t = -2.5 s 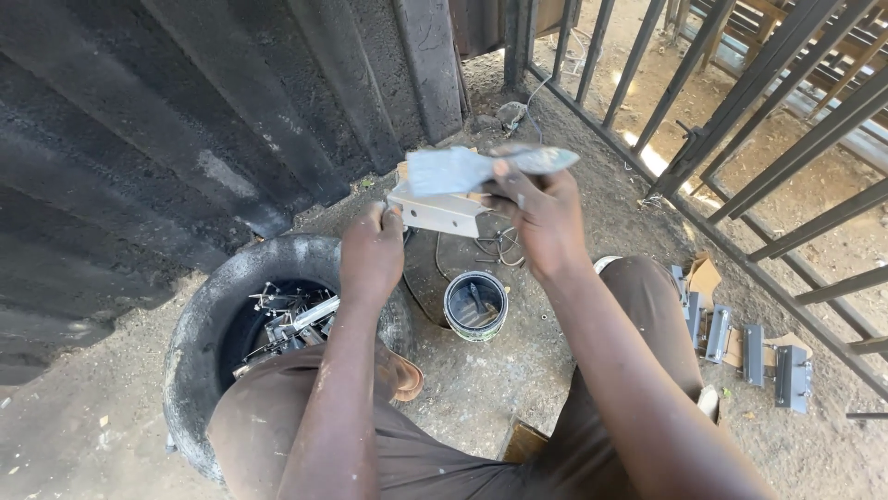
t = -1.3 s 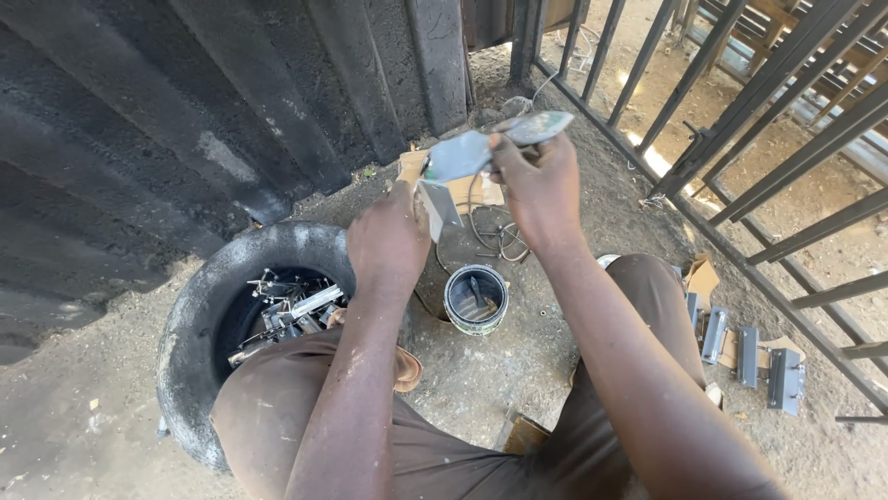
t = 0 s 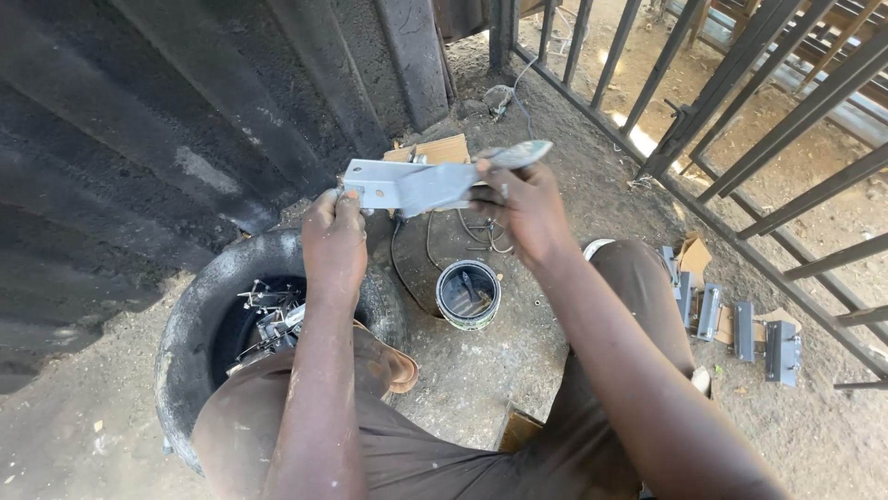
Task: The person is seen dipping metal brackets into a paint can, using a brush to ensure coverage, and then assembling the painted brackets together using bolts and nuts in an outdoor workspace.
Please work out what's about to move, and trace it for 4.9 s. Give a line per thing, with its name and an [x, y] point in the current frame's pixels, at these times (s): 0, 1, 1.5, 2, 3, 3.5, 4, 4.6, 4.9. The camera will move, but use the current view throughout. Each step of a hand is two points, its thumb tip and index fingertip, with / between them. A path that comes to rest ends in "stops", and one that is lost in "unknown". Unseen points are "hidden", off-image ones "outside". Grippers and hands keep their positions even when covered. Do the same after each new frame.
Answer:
gray metal angle bracket: [394, 185] [408, 232] [386, 204] [403, 203] hidden hidden [349, 242] [384, 183] [404, 222]
paintbrush: [469, 176] [508, 231] [517, 285] [489, 283] [477, 292] stops
metal strap with two bolts: hidden hidden [487, 237] [487, 237] [487, 237] [480, 241] [493, 265] [513, 236] [546, 260]
left hand: [347, 199]/[367, 215] [377, 221]/[374, 238] [364, 189]/[352, 205] [374, 192]/[363, 212] unknown
right hand: [479, 165]/[481, 157] [506, 210]/[509, 213] [521, 275]/[520, 284] [500, 300]/[501, 302] [489, 263]/[495, 267] [476, 265]/[478, 259] [506, 270]/[500, 269] [521, 249]/[525, 243] [540, 270]/[546, 272]

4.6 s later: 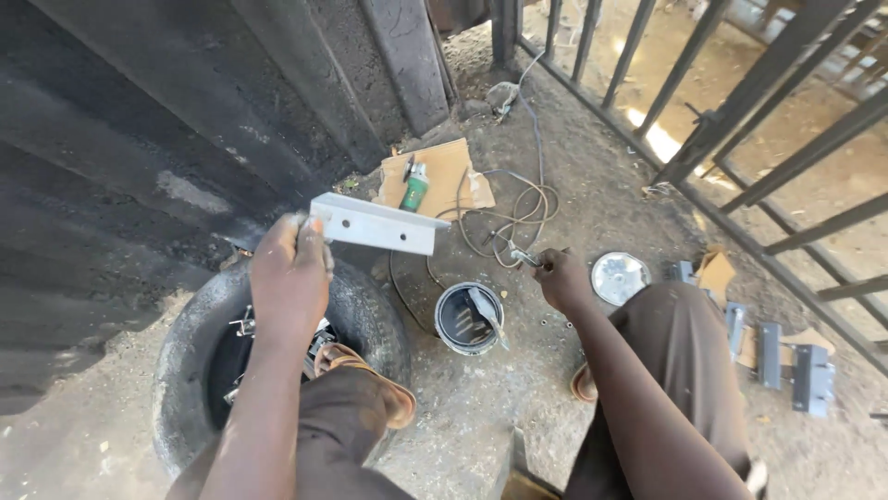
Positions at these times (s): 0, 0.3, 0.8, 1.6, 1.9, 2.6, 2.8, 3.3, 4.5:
gray metal angle bracket: [377, 225] [400, 267] [397, 253] [432, 256] [438, 255] [465, 248] [463, 240] [488, 245] [489, 277]
metal strap with two bolts: [524, 257] [560, 287] [610, 254] [530, 266] [529, 269] [489, 269] [483, 262] [492, 258] [492, 289]
left hand: [311, 228]/[332, 245] [334, 262]/[348, 277] [453, 301]/[444, 313] [495, 313]/[487, 320] [501, 318]/[490, 323] [522, 317]/[511, 322] [496, 303]/[492, 313] [486, 310]/[495, 324] [470, 287]/[471, 293]
right hand: [533, 269]/[537, 262] [554, 297]/[560, 298] [605, 260]/[597, 248] [549, 264]/[531, 262] [545, 263]/[529, 266] [513, 276]/[537, 257] [557, 268]/[565, 265] [453, 316]/[514, 218] [509, 290]/[516, 289]

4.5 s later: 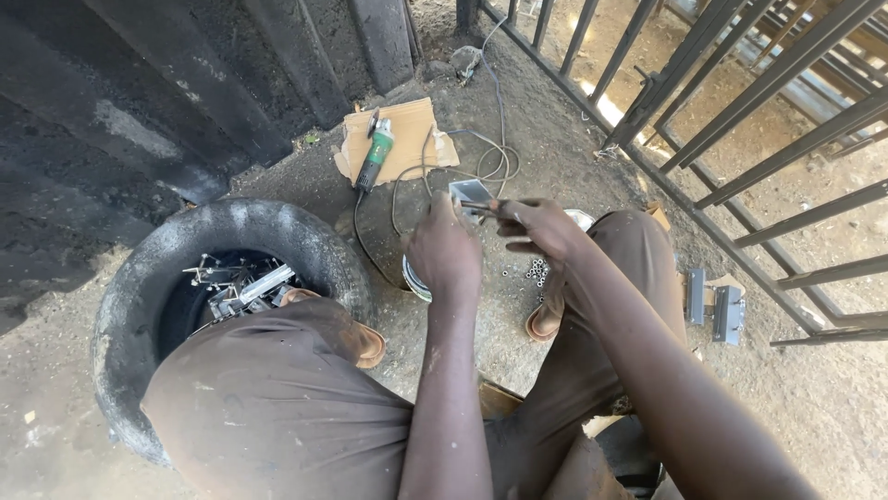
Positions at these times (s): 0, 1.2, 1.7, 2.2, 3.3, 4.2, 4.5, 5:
gray metal angle bracket: [472, 199] [468, 218] [359, 195] [357, 191] [357, 194] [360, 202] [361, 202] [366, 144]
paintbrush: [450, 252] [450, 252] [450, 252] [450, 252] [445, 241] [440, 256] [443, 258] [463, 161]
metal strap with two bolts: [476, 208] [466, 231] [356, 192] [357, 190] [357, 193] [359, 199] [361, 200] [378, 145]
left hand: [455, 205]/[455, 214] [488, 223]/[478, 250] [363, 207]/[316, 204] [362, 212]/[317, 192] [360, 217]/[315, 192] [365, 224]/[320, 187] [360, 223]/[322, 203] [365, 185]/[333, 126]
right hand: [491, 209]/[495, 216] [465, 248]/[458, 258] [477, 235]/[493, 233] [465, 274]/[475, 268] [453, 234]/[458, 239] [440, 236]/[448, 240] [450, 257]/[458, 244] [499, 147]/[482, 162]

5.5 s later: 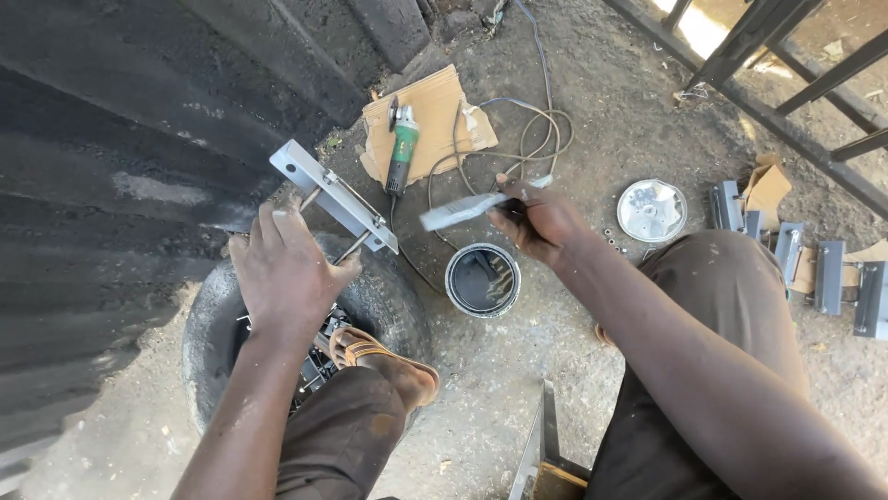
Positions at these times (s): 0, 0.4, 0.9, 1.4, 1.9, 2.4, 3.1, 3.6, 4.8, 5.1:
gray metal angle bracket: [334, 197] [322, 180] [319, 174] [322, 173] [324, 178] [351, 300] [355, 309] [362, 298] [356, 340] [366, 339]
paintbrush: [483, 204] [452, 212] [459, 216] [456, 202] [459, 217] [452, 237] [423, 284] [431, 286] [488, 262] [498, 257]
metal strap with two bolts: [352, 199] [347, 182] [341, 175] [344, 176] [345, 178] hidden hidden hidden [358, 326] [363, 332]
left hand: [355, 250]/[292, 209] [361, 225]/[284, 196] [358, 221]/[275, 190] [357, 225]/[279, 193] [361, 225]/[282, 189] [329, 295]/[303, 305] [336, 296]/[313, 294] [352, 286]/[318, 284] [365, 327]/[328, 344] [371, 328]/[336, 348]
right hand: [505, 181]/[499, 191] [474, 192]/[466, 207] [478, 194]/[472, 207] [482, 186]/[472, 196] [476, 194]/[469, 205] [454, 240]/[458, 228] [411, 300]/[426, 283] [420, 302]/[440, 295] [501, 274]/[502, 261] [515, 268]/[515, 252]

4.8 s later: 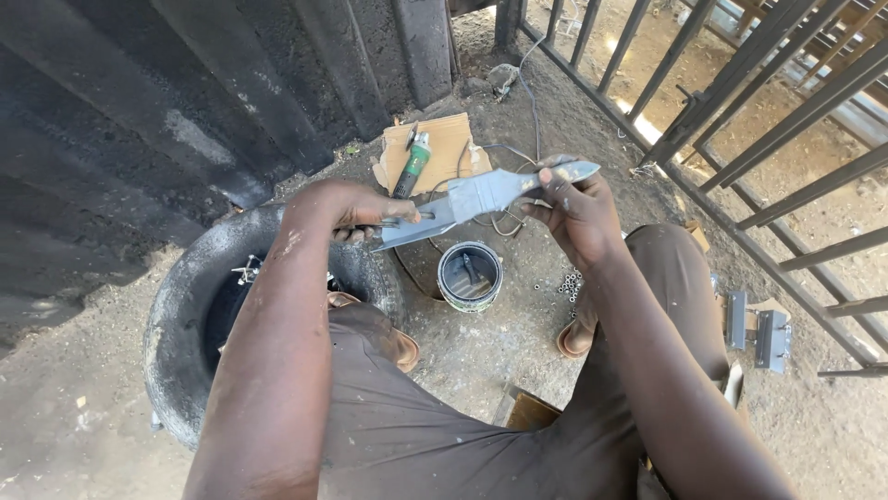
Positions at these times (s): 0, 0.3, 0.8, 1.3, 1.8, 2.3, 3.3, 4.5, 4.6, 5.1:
gray metal angle bracket: [409, 228] [415, 231] [394, 226] [409, 226] [421, 213] [489, 268] [522, 275] [484, 171] [502, 167] [445, 197]
paintbrush: [520, 185] [528, 183] [542, 190] [526, 192] [576, 181] [596, 190] [583, 193] [616, 185] [597, 230] [568, 157]
metal strap with two bolts: [413, 217] [415, 224] hidden hidden hidden hidden hidden [475, 166] [494, 163] [441, 194]
left hand: [426, 209]/[379, 235] [426, 216]/[384, 240] [422, 215]/[367, 218] [428, 217]/[374, 210] [425, 232]/[388, 180] [466, 271]/[480, 257] [500, 268]/[518, 259] [480, 171]/[439, 192] [495, 163]/[464, 204] [436, 197]/[418, 221]
right hand: [539, 174]/[540, 167] [549, 172]/[549, 164] [552, 177]/[561, 174] [536, 180]/[542, 180] [591, 168]/[601, 166] [612, 162]/[619, 171] [606, 164]/[604, 177] [599, 171]/[597, 180] [591, 213]/[583, 211] [564, 165]/[561, 161]

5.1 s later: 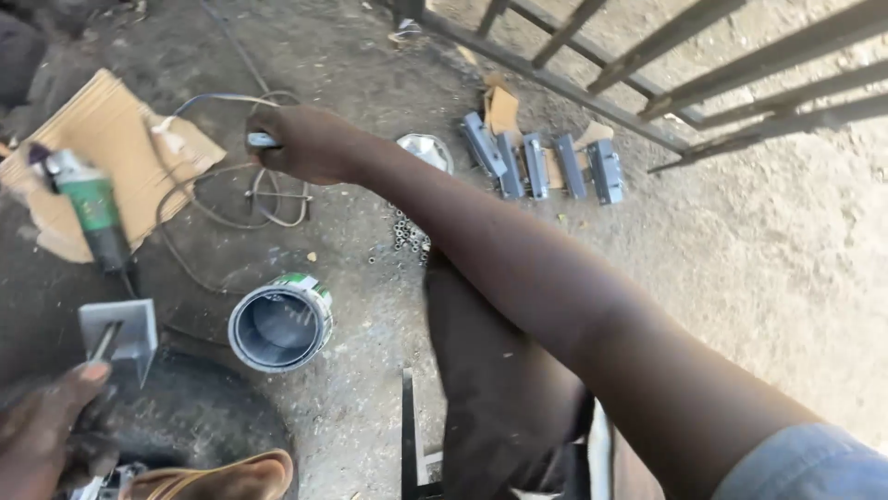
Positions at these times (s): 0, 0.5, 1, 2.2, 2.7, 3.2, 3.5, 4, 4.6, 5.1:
gray metal angle bracket: [119, 337] [347, 123] [55, 305] [128, 403] [81, 392] outside outside outside outside outside
paintbrush: [261, 140] [572, 267] [538, 188] [302, 179] [328, 221] [436, 369] [445, 446] outside outside outside
metal strap with two bolts: [105, 343] [347, 161] [91, 355] [116, 414] [104, 376] outside outside outside outside outside
metal strap with two bolts: [279, 196] [279, 196] [279, 196] [282, 179] [272, 195] [322, 301] [287, 381] [251, 492] outside outside
left hand: [100, 360]/[104, 418] [328, 154]/[360, 181] [34, 369]/[127, 314] [166, 460]/[133, 429] [111, 456]/[6, 421] outside outside outside outside outside
right hand: [265, 157]/[257, 151] [550, 250]/[553, 256] [517, 164]/[519, 178] [311, 189]/[306, 174] [281, 218]/[289, 209] [357, 356]/[359, 330] [346, 471]/[348, 414] outside outside outside

